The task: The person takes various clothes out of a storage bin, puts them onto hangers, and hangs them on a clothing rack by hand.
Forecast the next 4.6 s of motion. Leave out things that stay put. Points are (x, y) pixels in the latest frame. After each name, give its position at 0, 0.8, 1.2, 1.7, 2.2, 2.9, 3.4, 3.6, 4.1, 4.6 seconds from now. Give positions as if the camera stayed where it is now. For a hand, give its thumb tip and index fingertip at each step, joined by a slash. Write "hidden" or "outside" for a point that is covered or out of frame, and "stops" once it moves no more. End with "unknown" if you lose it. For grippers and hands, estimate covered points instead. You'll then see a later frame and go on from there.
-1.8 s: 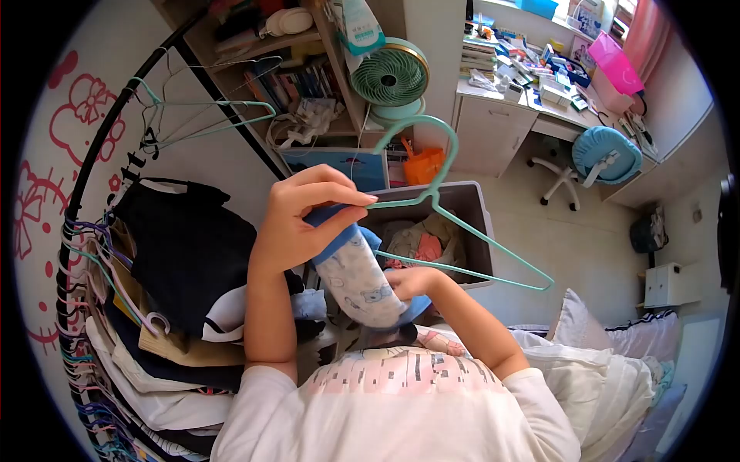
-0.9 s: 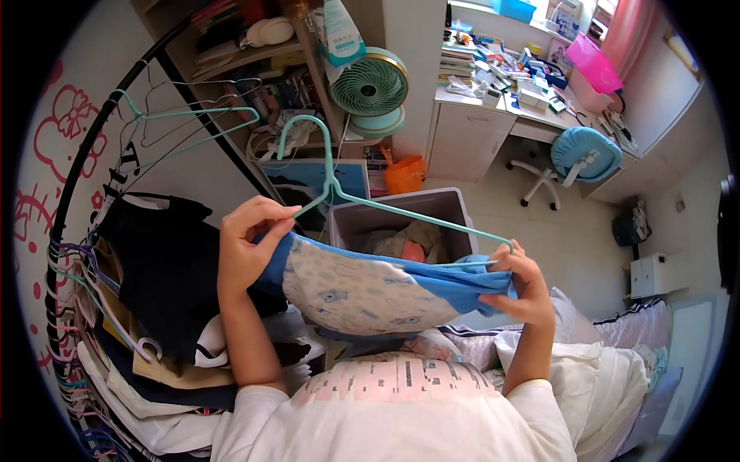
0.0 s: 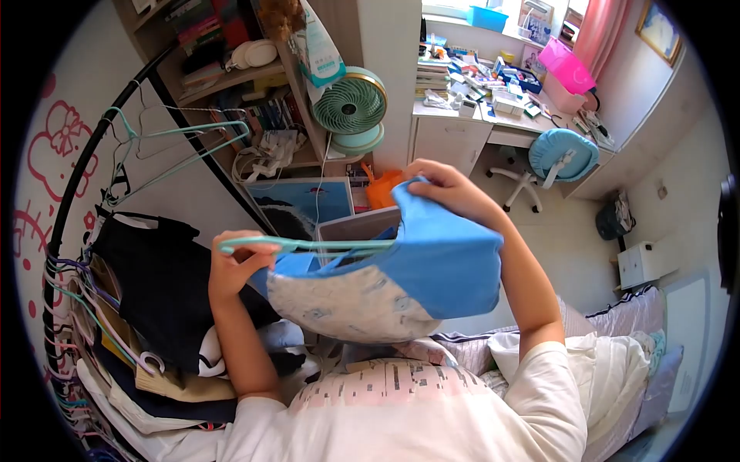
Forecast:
mint green plastic hanger: (312, 245) (290, 200) (290, 186) (120, 201) (90, 208) hidden hidden hidden hidden (99, 219)
blue and white smock: (387, 283) (357, 269) (332, 262) (234, 255) (202, 260) (195, 285) stops
khaki shorts: hidden hidden hidden hidden hidden (402, 279) (400, 299) (402, 278) (425, 250) (428, 251)
black shorts: hidden hidden hidden hidden (370, 303) (370, 303) (378, 300) (370, 285) (352, 277) (352, 277)
left hand: (272, 258)/(273, 249) (260, 220)/(265, 210) (236, 206)/(223, 182) (184, 290)/(164, 288) (249, 296)/(234, 293) (376, 286)/(368, 273) (373, 307)/(367, 296) (368, 290)/(355, 277) (396, 255)/(382, 228) (405, 252)/(406, 225)
right hand: (411, 188)/(407, 183) (455, 237)/(437, 210) (350, 218)/(343, 209) (133, 229)/(138, 235) (127, 258)/(129, 243) (413, 278)/(413, 273) (418, 297)/(412, 290) (412, 275)/(404, 275) (446, 251)/(438, 247) (435, 226)/(419, 221)

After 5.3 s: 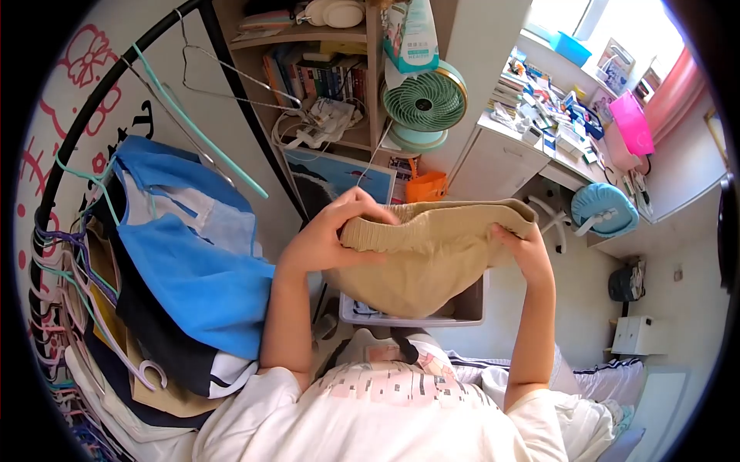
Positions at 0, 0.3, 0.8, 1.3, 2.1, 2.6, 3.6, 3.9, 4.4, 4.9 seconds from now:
khaki shorts: (428, 254) (397, 259) (349, 289) (352, 290) (399, 279) (437, 296) (380, 290) (385, 287) (406, 287) (422, 285)
silver wire hanger: hidden hidden (132, 114) (127, 104) (508, 274) (497, 274) (453, 238) (426, 225) (419, 233) (450, 252)
left hand: (380, 261)/(388, 223) (335, 258)/(328, 244) (344, 278)/(346, 257) (333, 286)/(334, 271) (402, 277)/(403, 261) (463, 287)/(468, 275) (401, 235)/(412, 223) (376, 225)/(380, 207) (372, 229)/(380, 214) (374, 245)/(386, 230)
right hand: (500, 223)/(498, 209) (479, 218)/(472, 204) (202, 190)/(195, 141) (184, 141)/(199, 137) (571, 293)/(561, 298) (534, 297)/(524, 300) (433, 303)/(432, 289) (449, 288)/(451, 277) (499, 274)/(493, 272) (539, 269)/(539, 263)

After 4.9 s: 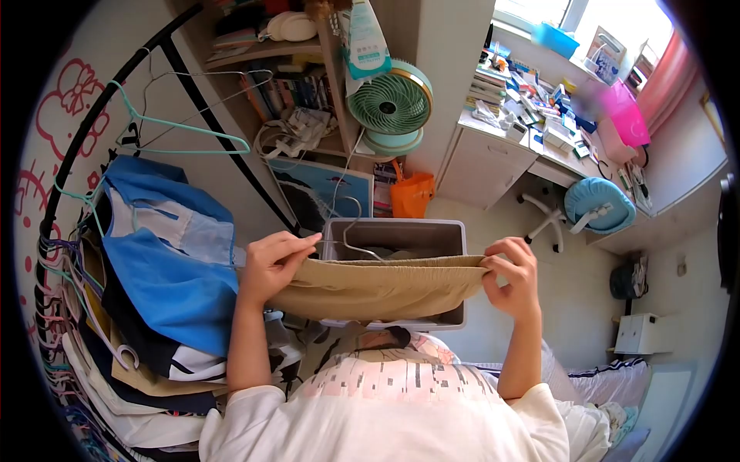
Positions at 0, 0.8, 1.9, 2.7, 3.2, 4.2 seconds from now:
khaki shorts: (376, 289) (252, 243) hidden hidden (185, 229) (185, 229)
silver wire hanger: (364, 254) (163, 195) hidden hidden hidden hidden
black shorts: hidden hidden (371, 285) (383, 288) (372, 252) (415, 284)
coral pink garment: hidden hidden (400, 277) (404, 278) (411, 253) hidden
left hand: (309, 249)/(317, 234) (163, 263)/(148, 263) (368, 286)/(365, 267) (381, 303)/(377, 284) (363, 258)/(352, 239) (392, 276)/(405, 236)
right hand: (493, 271)/(491, 265) (185, 234)/(188, 234) (399, 281)/(399, 276) (389, 301)/(395, 278) (407, 272)/(419, 270) (446, 263)/(433, 200)

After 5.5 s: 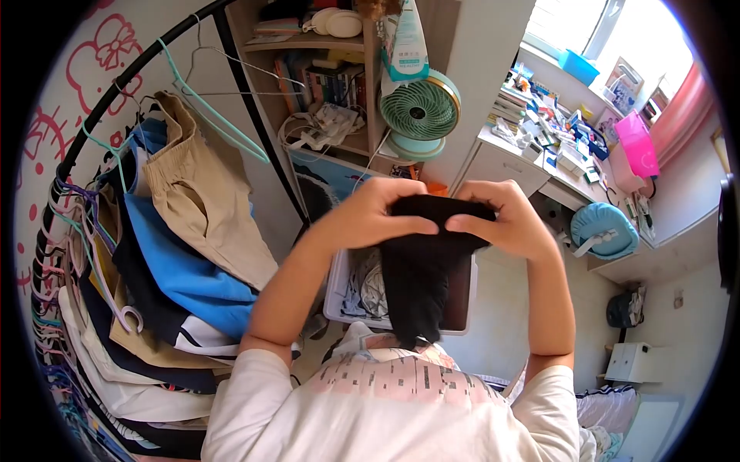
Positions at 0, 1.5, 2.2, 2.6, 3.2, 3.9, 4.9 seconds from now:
black shorts: (422, 260) (408, 256) (406, 230) (375, 265) (300, 253) (286, 247) (422, 235)
silver wire hanger: (220, 69) (220, 69) (220, 69) (220, 69) (220, 69) (213, 78) (399, 298)
left hand: (433, 230)/(427, 218) (329, 210)/(312, 216) (419, 248)/(396, 225) (367, 238)/(355, 210) (249, 230)/(257, 202) (266, 242)/(271, 230) (409, 186)/(429, 187)
right hand: (449, 223)/(457, 213) (548, 190)/(560, 195) (404, 279)/(410, 230) (403, 249)/(396, 229) (327, 180)/(342, 204) (207, 128)/(214, 125) (447, 323)/(436, 304)

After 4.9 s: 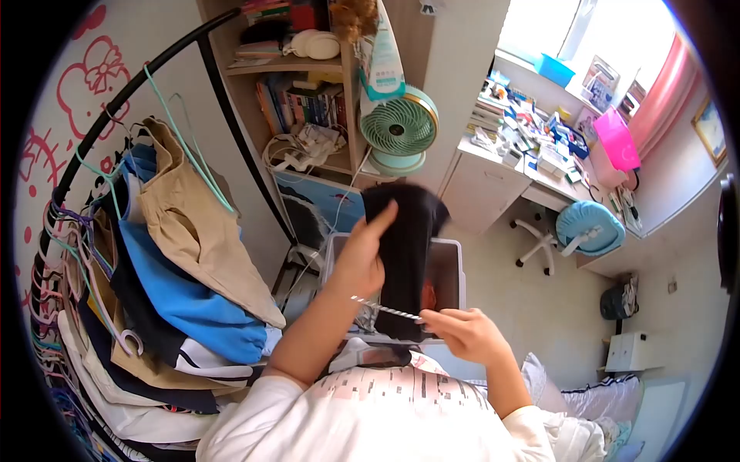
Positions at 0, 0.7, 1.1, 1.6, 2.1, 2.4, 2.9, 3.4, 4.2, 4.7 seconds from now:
black shorts: (405, 248) (418, 270) (414, 272) (383, 284) (411, 282) (391, 273) (426, 265) (399, 269) (403, 264) (410, 260)
silver wire hanger: (387, 310) (378, 228) (377, 222) (406, 201) (432, 197) (446, 193) (442, 183) (442, 164) (442, 191) (427, 188)
left hand: (390, 203)/(409, 202) (424, 238)/(390, 174) (399, 221)/(386, 160) (349, 189)/(355, 166) (372, 254)/(362, 244) (303, 205)/(304, 206) (381, 226)/(397, 202) (341, 202)/(354, 186) (339, 212)/(348, 190) (333, 215)/(341, 198)
right hand: (436, 330)/(423, 312) (448, 284)/(443, 277) (455, 285)/(449, 277) (476, 284)/(472, 273) (497, 279)/(493, 271) (513, 276)/(511, 270) (514, 267)/(513, 263) (485, 265)/(519, 234) (502, 258)/(494, 249) (507, 259)/(521, 252)

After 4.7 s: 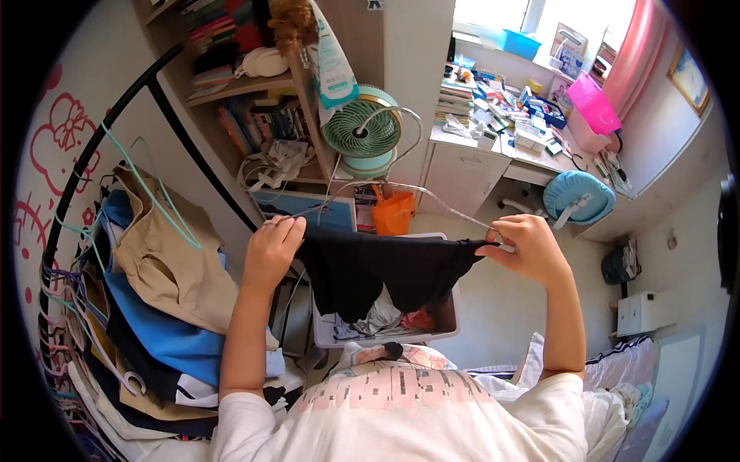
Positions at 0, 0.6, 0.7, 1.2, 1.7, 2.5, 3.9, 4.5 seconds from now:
black shorts: (382, 268) (268, 228) (242, 210) (208, 169) hidden hidden (227, 161) (227, 161)
silver wire hanger: (382, 194) (200, 131) (180, 102) (152, 117) hidden hidden (180, 115) (180, 115)
beige trousers: (379, 314) (379, 314) (379, 314) (379, 314) (379, 314) (373, 307) (399, 277) (383, 285)
left hand: (297, 235)/(300, 217) (232, 270)/(217, 257) (237, 276)/(223, 265) (276, 305)/(272, 297) (350, 314)/(346, 307) (353, 295)/(372, 298) (358, 270)/(371, 255) (351, 300)/(354, 269)
right hand: (481, 253)/(496, 243) (334, 143)/(340, 175) (281, 120)/(286, 147) (204, 133)/(207, 138) (424, 285)/(427, 281) (369, 335)/(360, 328) (497, 268)/(495, 254) (398, 242)/(407, 222)

